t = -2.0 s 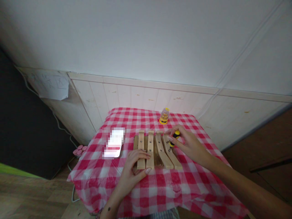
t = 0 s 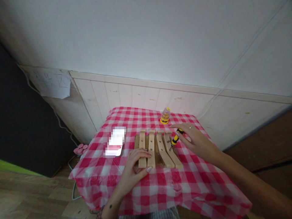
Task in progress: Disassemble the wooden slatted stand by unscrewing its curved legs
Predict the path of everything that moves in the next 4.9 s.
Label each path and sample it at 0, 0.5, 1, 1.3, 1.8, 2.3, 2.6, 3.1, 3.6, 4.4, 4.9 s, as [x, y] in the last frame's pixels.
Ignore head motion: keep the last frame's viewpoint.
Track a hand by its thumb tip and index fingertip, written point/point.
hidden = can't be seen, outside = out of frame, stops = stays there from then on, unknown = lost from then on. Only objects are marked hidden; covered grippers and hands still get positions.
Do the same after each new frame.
yellow and black screwdriver: [176, 138] [165, 133] [167, 133] [167, 133] [167, 134] [167, 133] stops
right hand: [177, 132]/[169, 128] [169, 129]/[162, 126] [170, 129]/[164, 126] [170, 129]/[164, 126] [171, 131]/[164, 127] [171, 129]/[164, 124] [164, 125]/[160, 125] [169, 127]/[163, 126] [165, 128]/[161, 126] [164, 126]/[160, 124] [165, 128]/[161, 126]

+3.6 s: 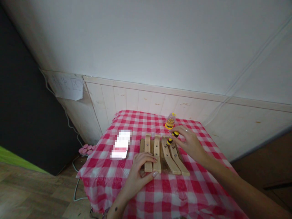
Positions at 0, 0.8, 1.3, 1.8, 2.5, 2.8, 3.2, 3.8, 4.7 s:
left hand: [157, 170]/[156, 163] [157, 170]/[156, 164] [157, 170]/[156, 164] [157, 170]/[156, 164] [178, 171]/[176, 169] [175, 169]/[175, 170] stops
right hand: [172, 134]/[167, 131] [170, 131]/[166, 129] [171, 134]/[167, 131] [174, 134]/[166, 125] [173, 132]/[165, 127] [173, 133]/[166, 127] [170, 131]/[163, 130] [170, 131]/[168, 123] [172, 132]/[166, 130]

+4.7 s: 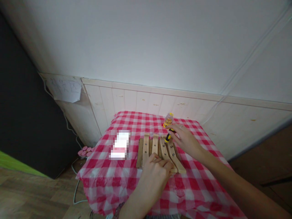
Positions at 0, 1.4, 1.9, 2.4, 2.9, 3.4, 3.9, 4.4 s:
right hand: [169, 131]/[164, 129] [168, 134]/[163, 131] [170, 130]/[165, 122] [170, 128]/[165, 119] [170, 133]/[164, 128] [171, 132]/[166, 124] [171, 132]/[164, 124] [170, 129]/[164, 126]

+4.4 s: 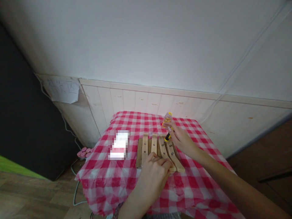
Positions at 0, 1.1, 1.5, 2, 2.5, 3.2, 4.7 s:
right hand: [168, 128]/[163, 125] [166, 132]/[161, 130] [168, 129]/[163, 129] [169, 127]/[166, 126] [173, 130]/[168, 123] [171, 126]/[168, 127] [172, 132]/[167, 129]

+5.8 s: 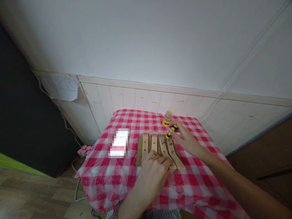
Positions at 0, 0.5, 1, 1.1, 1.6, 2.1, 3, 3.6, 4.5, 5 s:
yellow and black screwdriver: [170, 133] [170, 133] [170, 132] [170, 133] [170, 134] [171, 133] [173, 142] [173, 144] [172, 146] [171, 146]
right hand: [170, 128]/[168, 127] [172, 123]/[166, 122] [173, 128]/[166, 123] [172, 128]/[167, 125] [172, 125]/[166, 121] [174, 129]/[167, 124] [176, 140]/[169, 133] [177, 142]/[168, 133] [174, 142]/[168, 138] [175, 142]/[164, 137]

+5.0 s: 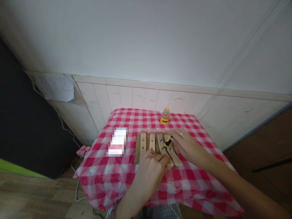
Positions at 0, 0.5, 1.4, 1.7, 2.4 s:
yellow and black screwdriver: [168, 142] [167, 141] [171, 140] [173, 139] [172, 134]
left hand: [168, 162]/[169, 163] [170, 158]/[170, 164] [145, 167]/[140, 140] [142, 163]/[141, 140] [140, 156]/[140, 135]
right hand: [172, 138]/[161, 134] [167, 134]/[164, 137] [169, 133]/[166, 129] [175, 131]/[169, 133] [176, 125]/[165, 132]

